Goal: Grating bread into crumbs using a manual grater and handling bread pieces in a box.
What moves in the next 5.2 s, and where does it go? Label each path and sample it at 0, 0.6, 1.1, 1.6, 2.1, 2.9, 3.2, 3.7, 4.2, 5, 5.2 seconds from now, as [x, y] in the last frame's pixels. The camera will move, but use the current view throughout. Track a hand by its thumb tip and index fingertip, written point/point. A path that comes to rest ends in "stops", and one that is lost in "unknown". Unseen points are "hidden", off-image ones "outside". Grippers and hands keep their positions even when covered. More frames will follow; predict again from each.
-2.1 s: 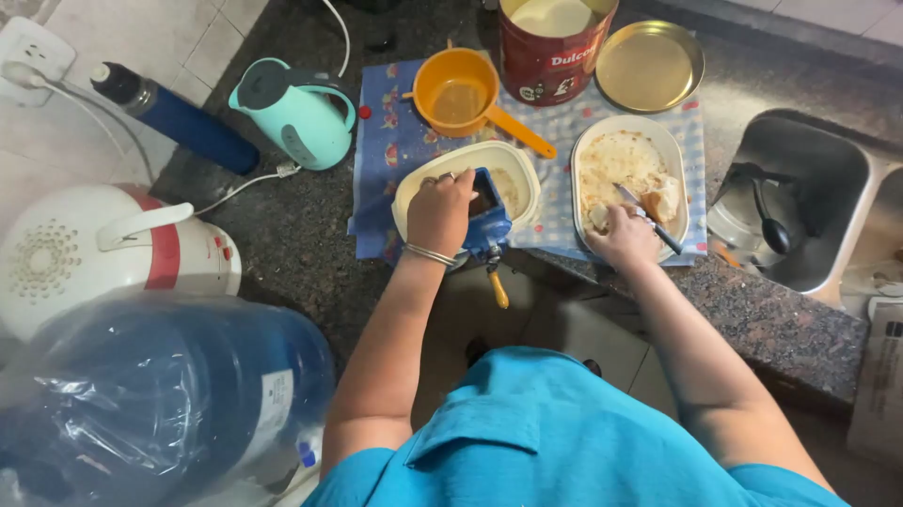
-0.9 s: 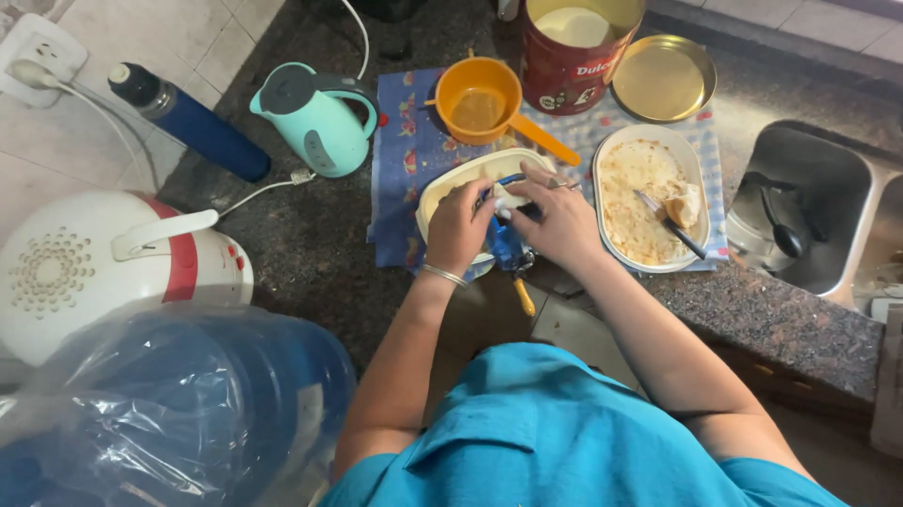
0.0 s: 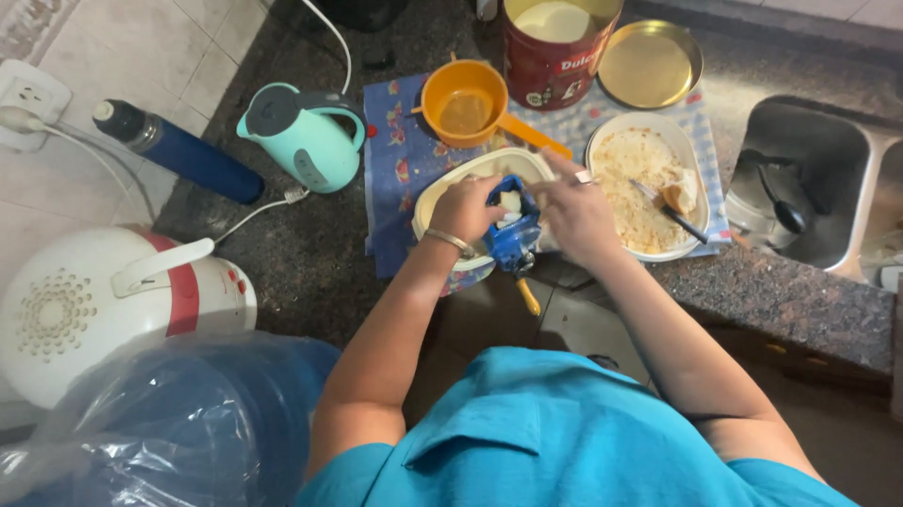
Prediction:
blue hand-crank grater: [512, 228] [512, 218] [518, 219] [520, 218] [522, 216] [514, 219] [506, 219] [505, 229] [495, 218] stops
small white bread piece: [509, 204] [512, 200] [514, 203] [518, 201] [519, 201] [509, 204] [504, 206] [500, 212] [489, 207] hidden hidden
crusty bread chunk: [679, 192] [679, 192] [679, 192] [679, 192] [679, 192] [679, 192] [679, 192] [679, 192] [665, 181] [487, 206] [488, 200]
left hand: [507, 212]/[503, 178] [511, 211]/[504, 175] [512, 206]/[502, 186] [508, 200]/[502, 182] [503, 193]/[504, 181] [502, 190]/[499, 182] [503, 191]/[499, 183] [494, 192]/[493, 183] [476, 207]/[462, 184] [484, 199]/[472, 172] [499, 201]/[488, 177]
right hand: [549, 204]/[530, 187] [487, 299]/[486, 298] [493, 311]/[495, 312] [478, 320]/[483, 325] [570, 263]/[582, 264] [530, 285]/[537, 286] [491, 310]/[484, 296] [535, 281]/[544, 276] [651, 193]/[681, 174] [490, 185]/[501, 155] [572, 186]/[577, 169]

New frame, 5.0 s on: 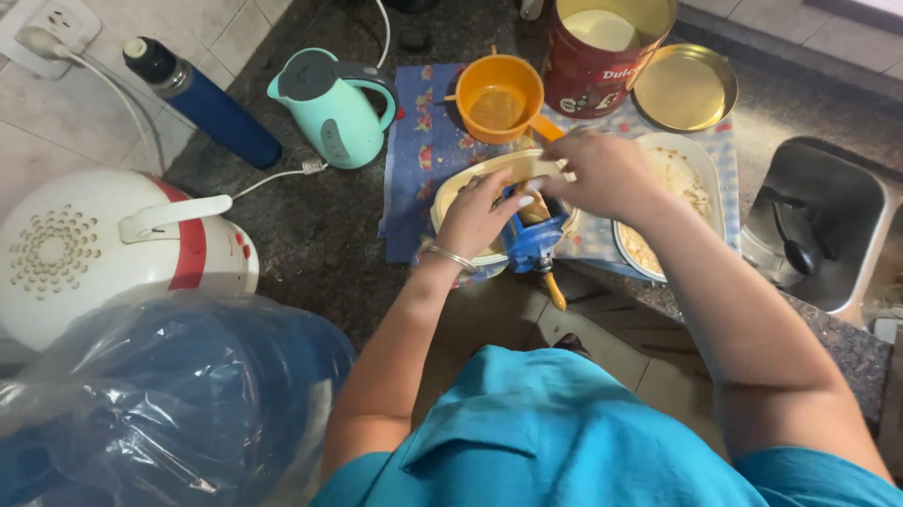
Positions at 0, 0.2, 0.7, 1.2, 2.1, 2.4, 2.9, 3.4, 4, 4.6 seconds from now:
left hand: [524, 199]/[513, 170] [536, 203]/[526, 178] [532, 192]/[533, 183] [542, 200]/[536, 184] [548, 197]/[528, 179] [549, 193]/[533, 173] [547, 203]/[526, 182] [555, 208]/[534, 183] [549, 209]/[536, 177] [533, 210]/[543, 196]
right hand: [536, 185]/[548, 157] [613, 198]/[620, 182] [533, 304]/[543, 297] [579, 274]/[577, 270] [598, 274]/[606, 271] [518, 311]/[521, 307] [510, 301]/[512, 305] [521, 313]/[527, 305] [509, 297]/[505, 315] [515, 300]/[524, 305]

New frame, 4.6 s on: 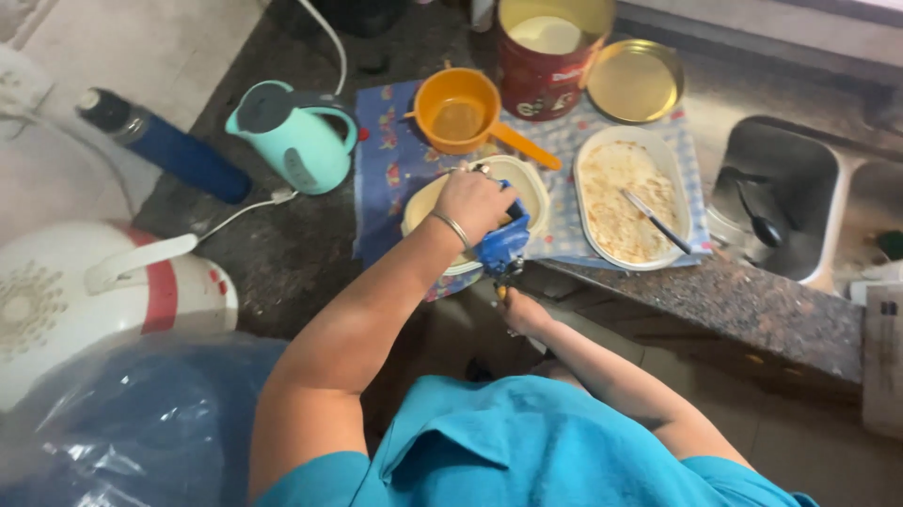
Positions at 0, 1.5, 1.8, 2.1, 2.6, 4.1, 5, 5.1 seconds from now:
left hand: [500, 212]/[507, 198] [500, 216]/[473, 194] [500, 212]/[477, 191] [507, 215]/[482, 187] [505, 211]/[486, 183] [502, 195]/[496, 182] [501, 203]/[495, 190] [501, 202]/[495, 190]
right hand: [494, 303]/[505, 306] [493, 306]/[500, 310] [483, 311]/[490, 311] [491, 292]/[491, 290] [472, 307]/[476, 310] [461, 327]/[471, 323] [576, 265]/[585, 265] [552, 286]/[556, 288]

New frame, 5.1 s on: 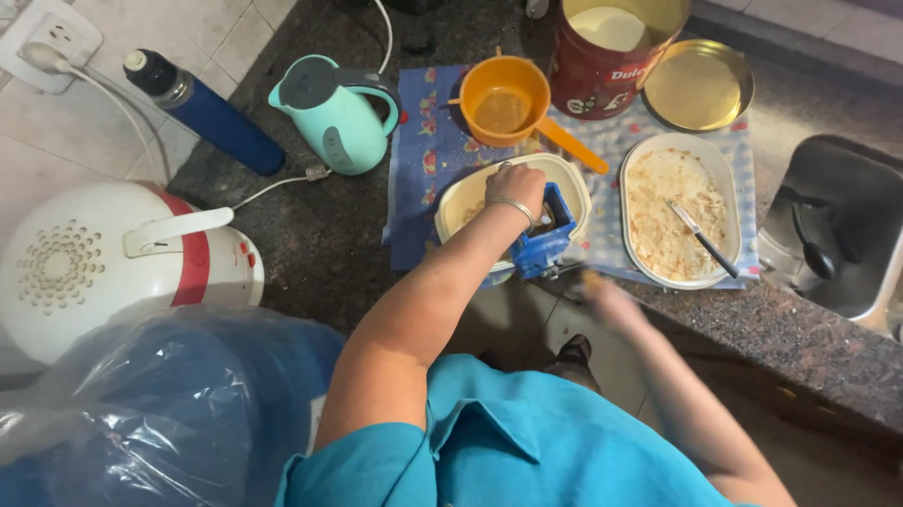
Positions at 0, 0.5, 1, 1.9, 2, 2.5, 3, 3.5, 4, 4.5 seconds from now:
blue hand-crank grater: [543, 231] [542, 228] [538, 221] [533, 216] [533, 217] [520, 226] stops
left hand: [543, 201]/[537, 187] [540, 197]/[534, 182] [537, 188]/[524, 171] [489, 256]/[492, 254] [486, 258]/[490, 250] [554, 329]/[564, 318] [655, 372]/[665, 370] [724, 383]/[733, 381] [747, 369]/[753, 365] [738, 372]/[743, 368]
right hand: [583, 292]/[587, 294] [617, 267]/[618, 259] [498, 314]/[502, 318] [531, 313]/[535, 308] [535, 314]/[538, 306] [697, 385]/[691, 379] outside outside outside outside

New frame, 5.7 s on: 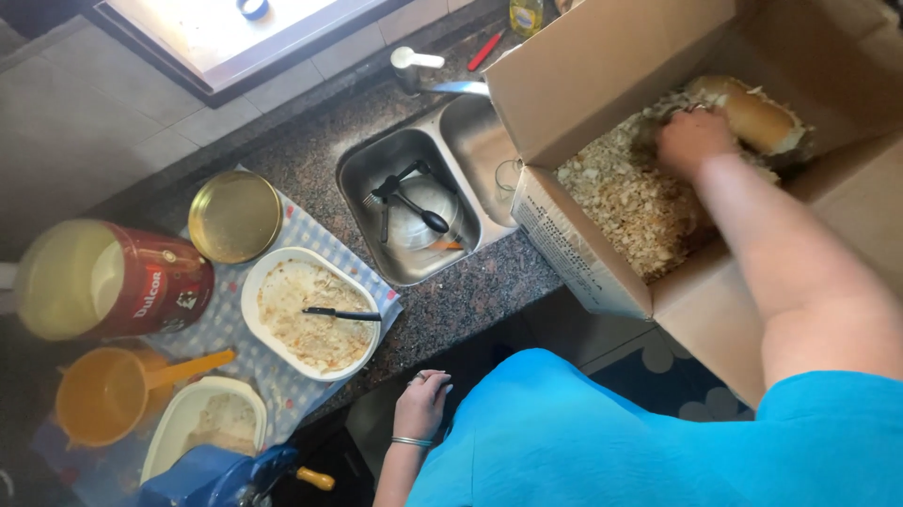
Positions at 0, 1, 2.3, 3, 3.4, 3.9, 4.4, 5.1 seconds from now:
short golden bread roll piece: hidden hidden hidden [602, 179] [599, 170] [580, 174] [627, 135] [314, 350]
pale flat bread piece: [680, 110] [682, 128] [682, 128] [682, 128] [682, 128] [682, 128] hidden hidden
left hand: [449, 384]/[450, 375] [455, 380]/[456, 371] [618, 275]/[609, 261] [617, 274]/[610, 257] [615, 275]/[609, 258] [609, 292]/[613, 259] [541, 338]/[538, 297] [352, 431]/[333, 414]
right hand: [662, 148]/[673, 150] [571, 191]/[580, 184] [560, 220]/[575, 193] [622, 194]/[627, 153] [612, 159]/[627, 145] [577, 194]/[598, 150] [631, 173]/[640, 112] [323, 350]/[296, 333]

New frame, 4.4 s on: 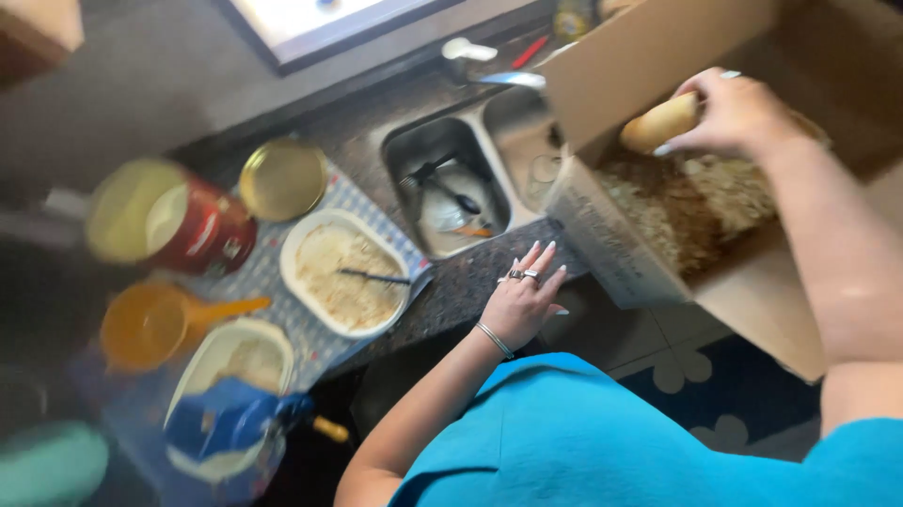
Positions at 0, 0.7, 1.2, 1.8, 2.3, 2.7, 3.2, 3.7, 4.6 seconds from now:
black-handled knife: [374, 276] [381, 271] [384, 268] [354, 278] [379, 273] [381, 275] [366, 277] [349, 275] [370, 284]
short golden bread roll piece: [660, 124] [341, 309] [321, 291] [347, 277] [349, 279] [344, 283] [338, 289] [341, 291] [347, 285]
left hand: [561, 312]/[562, 271] [370, 385]/[354, 367] [333, 324]/[290, 293] [356, 298]/[330, 282] [358, 295]/[332, 275] [358, 297]/[330, 277] [342, 312]/[316, 293] [351, 303]/[320, 294] [355, 298]/[324, 286]
right hand: [661, 158]/[674, 104] [351, 309]/[326, 291] [388, 282]/[382, 272] [367, 297]/[375, 294] [385, 279]/[381, 269] [378, 288]/[391, 286] [373, 297]/[383, 291] [355, 290]/[365, 289] [377, 292]/[387, 294]

